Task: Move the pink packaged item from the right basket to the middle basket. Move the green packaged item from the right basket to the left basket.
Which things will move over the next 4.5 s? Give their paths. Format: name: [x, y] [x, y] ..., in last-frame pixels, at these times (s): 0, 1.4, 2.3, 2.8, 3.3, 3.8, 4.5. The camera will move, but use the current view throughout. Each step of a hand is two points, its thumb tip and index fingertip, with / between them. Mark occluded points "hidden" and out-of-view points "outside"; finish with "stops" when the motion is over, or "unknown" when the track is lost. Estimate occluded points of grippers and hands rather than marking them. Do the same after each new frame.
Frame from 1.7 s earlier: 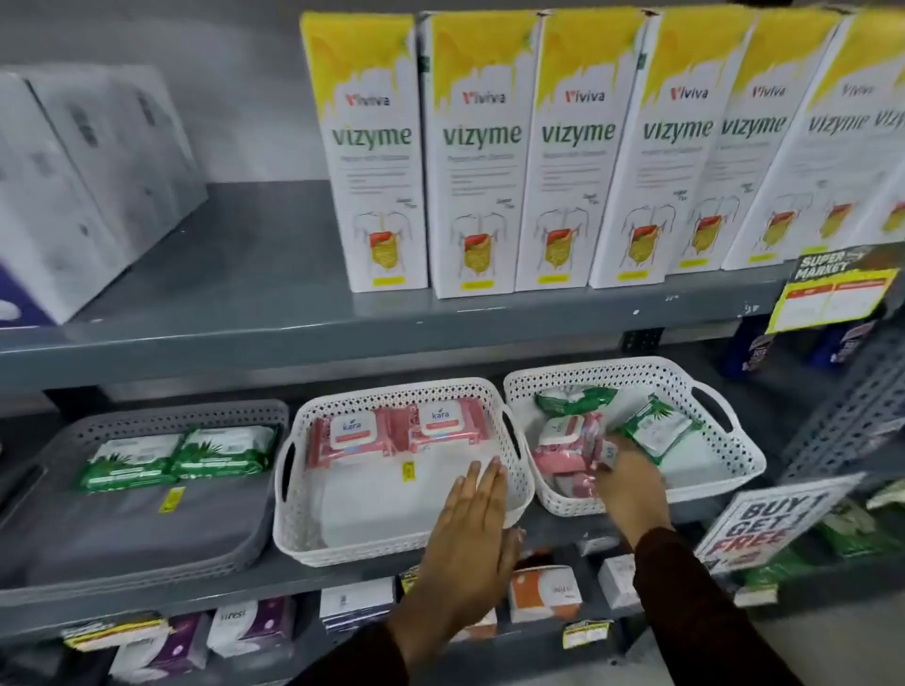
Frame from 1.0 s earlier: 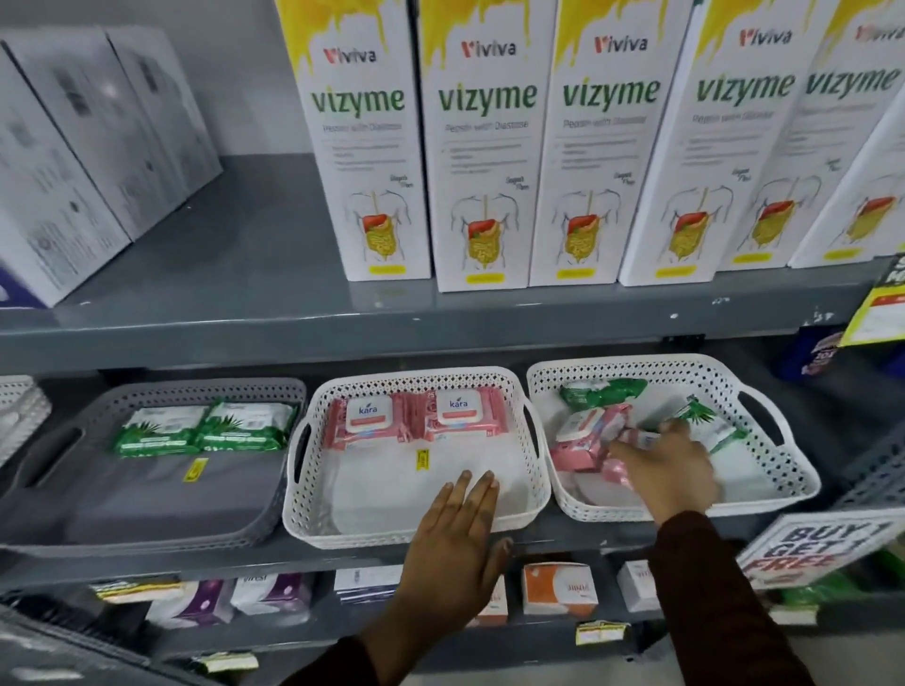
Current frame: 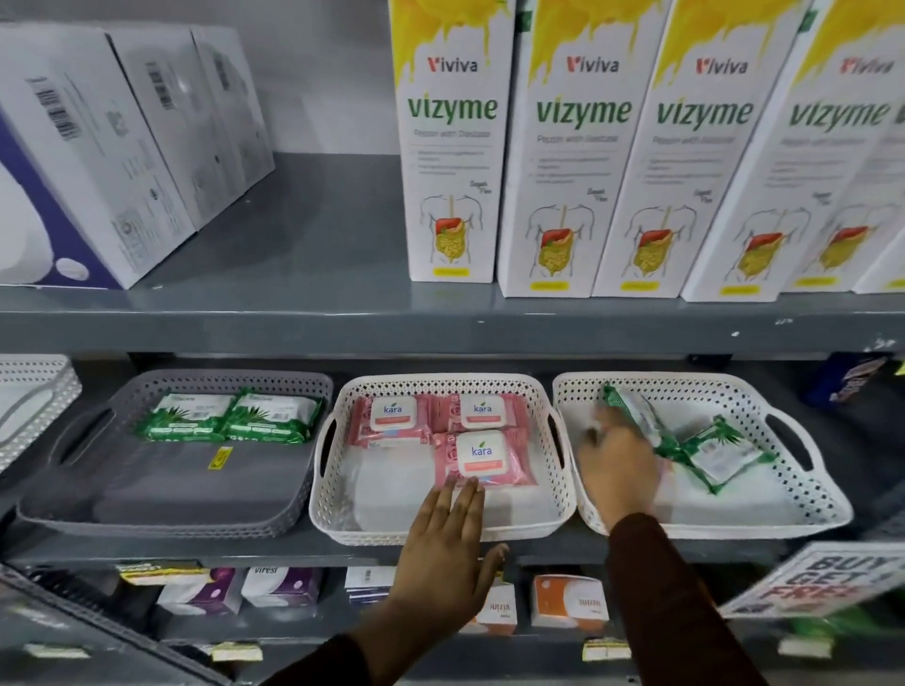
pink Kara wipes pack: [662, 484] [378, 456] stops
green and white wipes pack: [638, 417] [638, 417] [626, 420] [311, 396] [226, 446] [252, 443] [252, 443]
green and white wipes pack: [723, 454] [723, 454] [723, 454] [723, 454] [723, 454] [723, 454] [642, 454]
left hand: [507, 545]/[481, 483] [407, 543]/[398, 498] [540, 547]/[519, 492] [290, 543]/[269, 486] [228, 540]/[216, 489] [468, 547]/[454, 480] [552, 548]/[531, 491]
right hand: [583, 432]/[594, 420] [426, 437]/[420, 436] [610, 441]/[648, 419] [333, 443]/[332, 392] [238, 461]/[249, 427] [567, 446]/[582, 427] [625, 485]/[618, 466]

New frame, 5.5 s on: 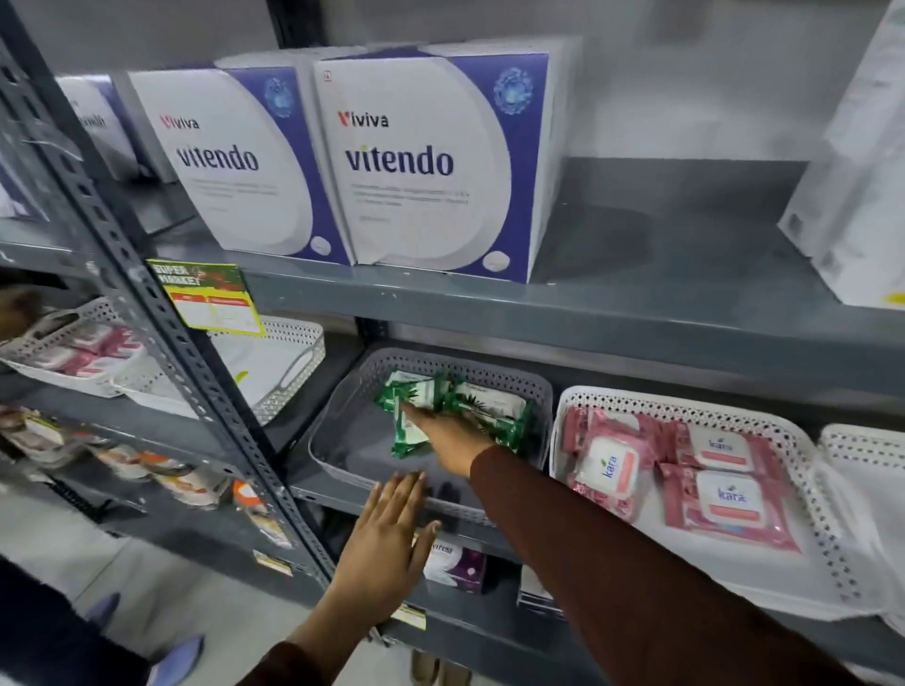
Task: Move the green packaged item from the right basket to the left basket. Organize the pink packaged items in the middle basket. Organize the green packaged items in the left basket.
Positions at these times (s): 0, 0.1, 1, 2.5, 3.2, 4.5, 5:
green and white wipes pack: [498, 423] [498, 423] [498, 423] [498, 423] [457, 471] [483, 443] [475, 451]
green and white wipes pack: [412, 419] [408, 419] [399, 431] [399, 431] [399, 431] [390, 445] [394, 452]
left hand: [435, 520]/[421, 471] [437, 516]/[418, 469] [731, 551]/[711, 488] [455, 450]/[469, 457] [422, 392]/[455, 429] [404, 429]/[381, 431] [391, 455]/[393, 428]
right hand: [452, 435]/[403, 399] [455, 443]/[408, 394] [744, 528]/[740, 483] [579, 441]/[559, 416] [477, 473]/[460, 456] [436, 457]/[431, 443] [479, 467]/[451, 429]

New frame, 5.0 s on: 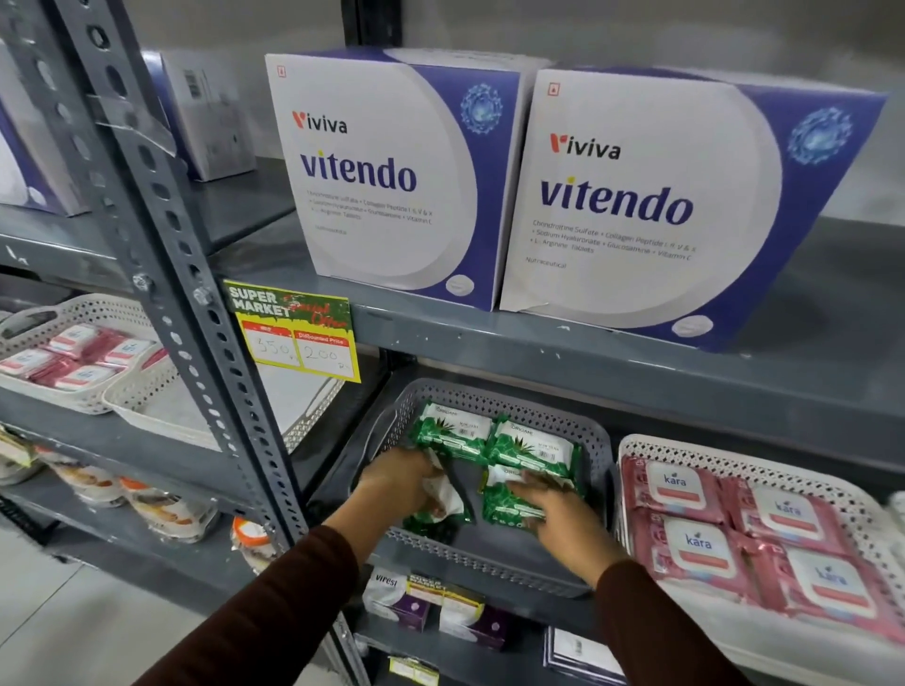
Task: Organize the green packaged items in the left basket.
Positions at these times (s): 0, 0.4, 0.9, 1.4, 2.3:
green and white wipes pack: [437, 498] [450, 488] [457, 483] stops
left hand: [436, 503]/[433, 470] [466, 464]/[442, 425] [473, 444]/[472, 402] [467, 442]/[470, 417] [736, 533]/[706, 484]
right hand: [536, 521]/[504, 477] [503, 540]/[498, 477] [511, 454]/[521, 421] [506, 452]/[511, 424] [792, 549]/[788, 504]

